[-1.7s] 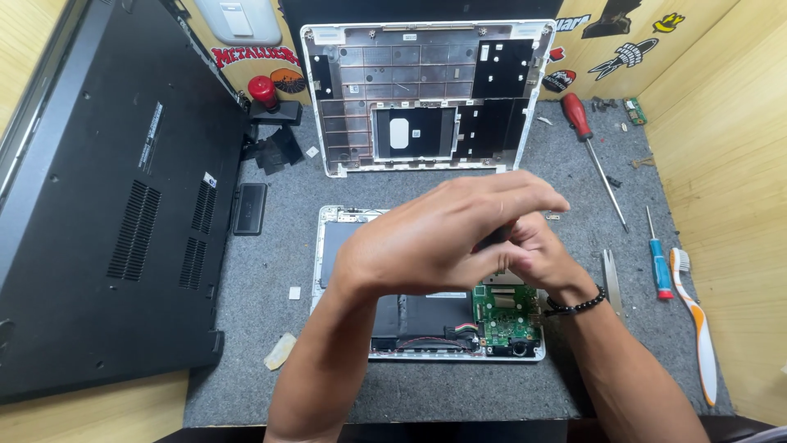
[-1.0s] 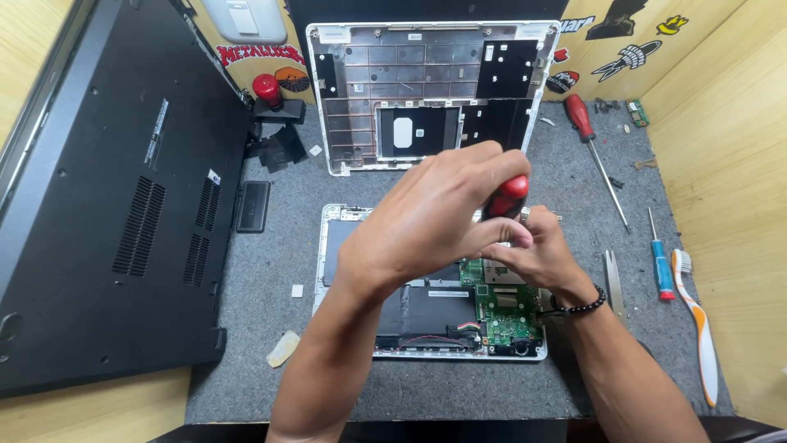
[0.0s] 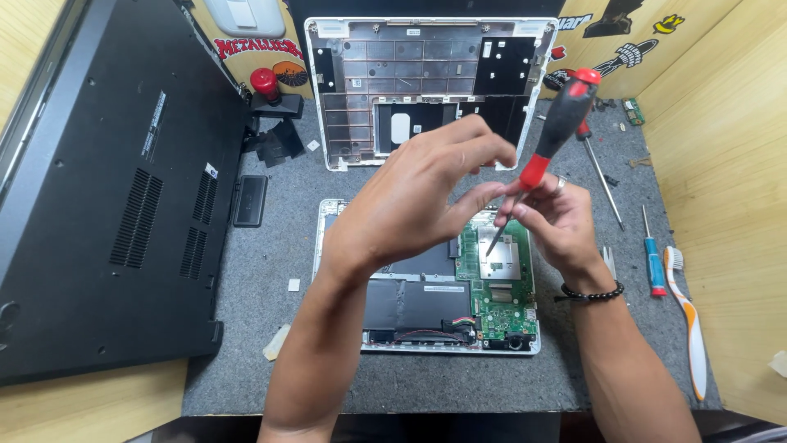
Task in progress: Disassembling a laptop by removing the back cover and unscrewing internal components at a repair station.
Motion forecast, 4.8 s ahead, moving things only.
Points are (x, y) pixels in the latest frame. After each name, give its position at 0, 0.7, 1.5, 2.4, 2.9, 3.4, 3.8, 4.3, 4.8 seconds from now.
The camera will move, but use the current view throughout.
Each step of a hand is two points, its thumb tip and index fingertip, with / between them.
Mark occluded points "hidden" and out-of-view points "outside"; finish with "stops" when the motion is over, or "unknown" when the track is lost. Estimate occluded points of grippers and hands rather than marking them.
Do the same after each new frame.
red and black screwdriver: (541, 160) (530, 145) (534, 140) (494, 200) (498, 200) (497, 215) (494, 209) (495, 224) (494, 226)
left hand: (502, 199)/(508, 179) (451, 272)/(459, 272) (455, 272)/(455, 268) (455, 279)/(450, 257) (454, 278)/(449, 258) (472, 242)/(479, 173) (528, 223)/(540, 182) (531, 244)/(547, 206) (503, 236)/(556, 202)
right hand: (512, 214)/(506, 195) (538, 186)/(539, 172) (540, 184)/(544, 168) (469, 235)/(466, 209) (472, 236)/(465, 213) (474, 246)/(456, 223) (473, 258)/(469, 223) (478, 251)/(484, 246) (480, 254)/(475, 245)

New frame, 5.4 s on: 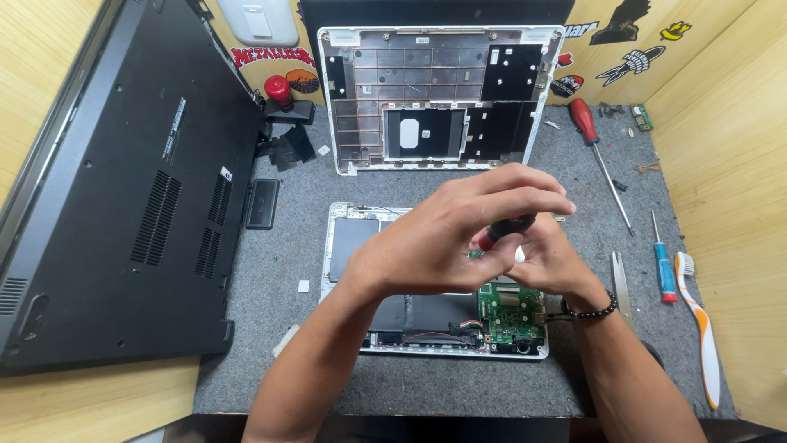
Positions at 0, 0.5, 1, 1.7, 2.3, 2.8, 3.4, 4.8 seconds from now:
red and black screwdriver: (504, 230) (512, 218) (504, 228) (478, 199) (529, 235) (544, 206) (551, 179) (597, 201)
left hand: (514, 240)/(572, 214) (523, 228)/(558, 195) (515, 236)/(569, 199) (501, 201)/(527, 162) (547, 242)/(592, 207) (569, 214)/(606, 171) (447, 264)/(443, 220) (617, 213)/(657, 164)
right hand: (492, 251)/(483, 242) (480, 253)/(478, 237) (490, 251)/(481, 236) (488, 254)/(488, 237) (545, 248)/(549, 257) (524, 255)/(529, 244) (522, 230)/(524, 237) (542, 249)/(535, 254)

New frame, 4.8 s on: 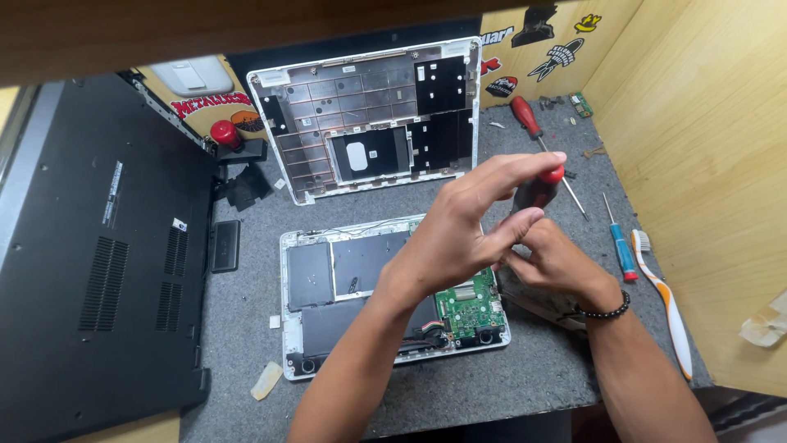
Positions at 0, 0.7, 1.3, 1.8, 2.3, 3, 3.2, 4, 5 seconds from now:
red and black screwdriver: (532, 199) (533, 193) (540, 186) (527, 199) (531, 207) (556, 201) (551, 193) (547, 201) (531, 240)
left hand: (539, 212)/(561, 162) (542, 205)/(556, 159) (550, 197)/(563, 152) (553, 203)/(543, 178) (566, 212)/(542, 187) (609, 206)/(628, 192) (587, 182)/(592, 199) (564, 217)/(558, 198) (478, 241)/(494, 204)
right hand: (500, 250)/(494, 255) (502, 252)/(495, 259) (510, 251)/(498, 247) (504, 247)/(504, 231) (514, 250)/(516, 241) (495, 259)/(499, 249) (511, 264)/(502, 247) (528, 181)/(548, 176) (538, 243)/(572, 227)

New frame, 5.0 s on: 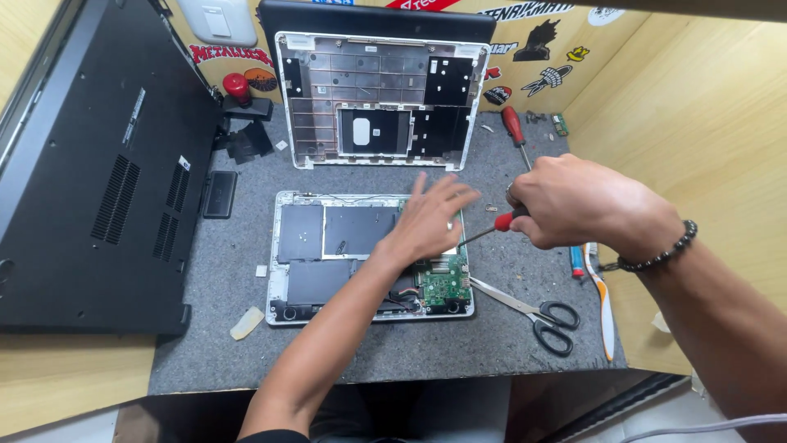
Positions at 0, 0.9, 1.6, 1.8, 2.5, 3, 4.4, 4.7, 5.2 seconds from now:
red and black screwdriver: (505, 221) (489, 210) (497, 208) (460, 208) (399, 193) (399, 190) (451, 134) (461, 135) (468, 137)
left hand: (457, 223)/(475, 193) (483, 242)/(486, 229) (485, 239)/(491, 228) (483, 241)/(489, 231) (437, 183)/(448, 195) (434, 186)/(435, 186) (460, 131)/(476, 124) (471, 134)/(485, 130) (472, 139)/(489, 143)
right hand: (510, 224)/(539, 215) (476, 179)/(547, 188) (526, 226)/(498, 177) (508, 219)/(498, 114) (459, 246)/(455, 240) (488, 242)/(490, 240) (456, 195)/(452, 190) (450, 197)/(446, 193) (452, 197)/(452, 196)

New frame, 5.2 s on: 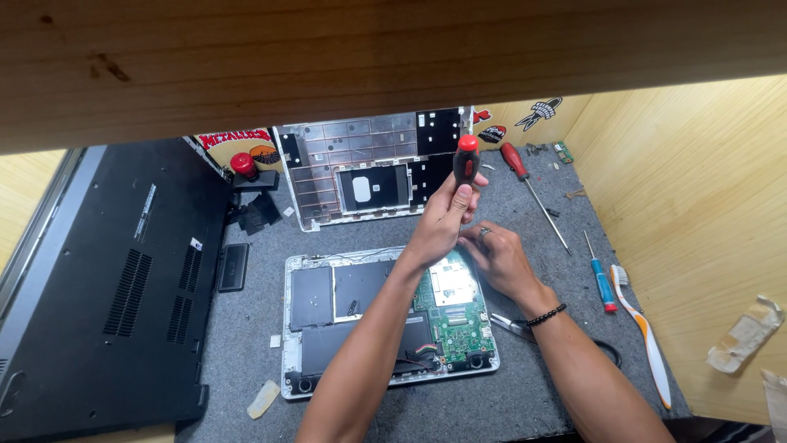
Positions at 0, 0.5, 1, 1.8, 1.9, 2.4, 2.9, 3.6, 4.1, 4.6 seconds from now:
red and black screwdriver: (464, 182) (478, 199) (474, 200) (475, 209) (473, 209) (486, 207) (475, 238) (487, 231) (460, 231) (439, 233)
left hand: (467, 184)/(486, 185) (484, 204)/(493, 211) (434, 205)/(440, 220) (450, 246)/(460, 237) (450, 247)/(461, 238) (451, 249)/(459, 240) (450, 277)/(459, 258) (450, 278)/(458, 263) (420, 261)/(428, 249) (412, 271)/(419, 263)
right hand: (460, 240)/(460, 239) (464, 165)/(504, 182) (467, 175)/(500, 181) (468, 205)/(499, 204) (468, 205)/(499, 202) (507, 207)/(505, 192) (484, 234)/(502, 233) (494, 228)/(500, 223) (478, 227)/(471, 220) (471, 231)/(452, 219)

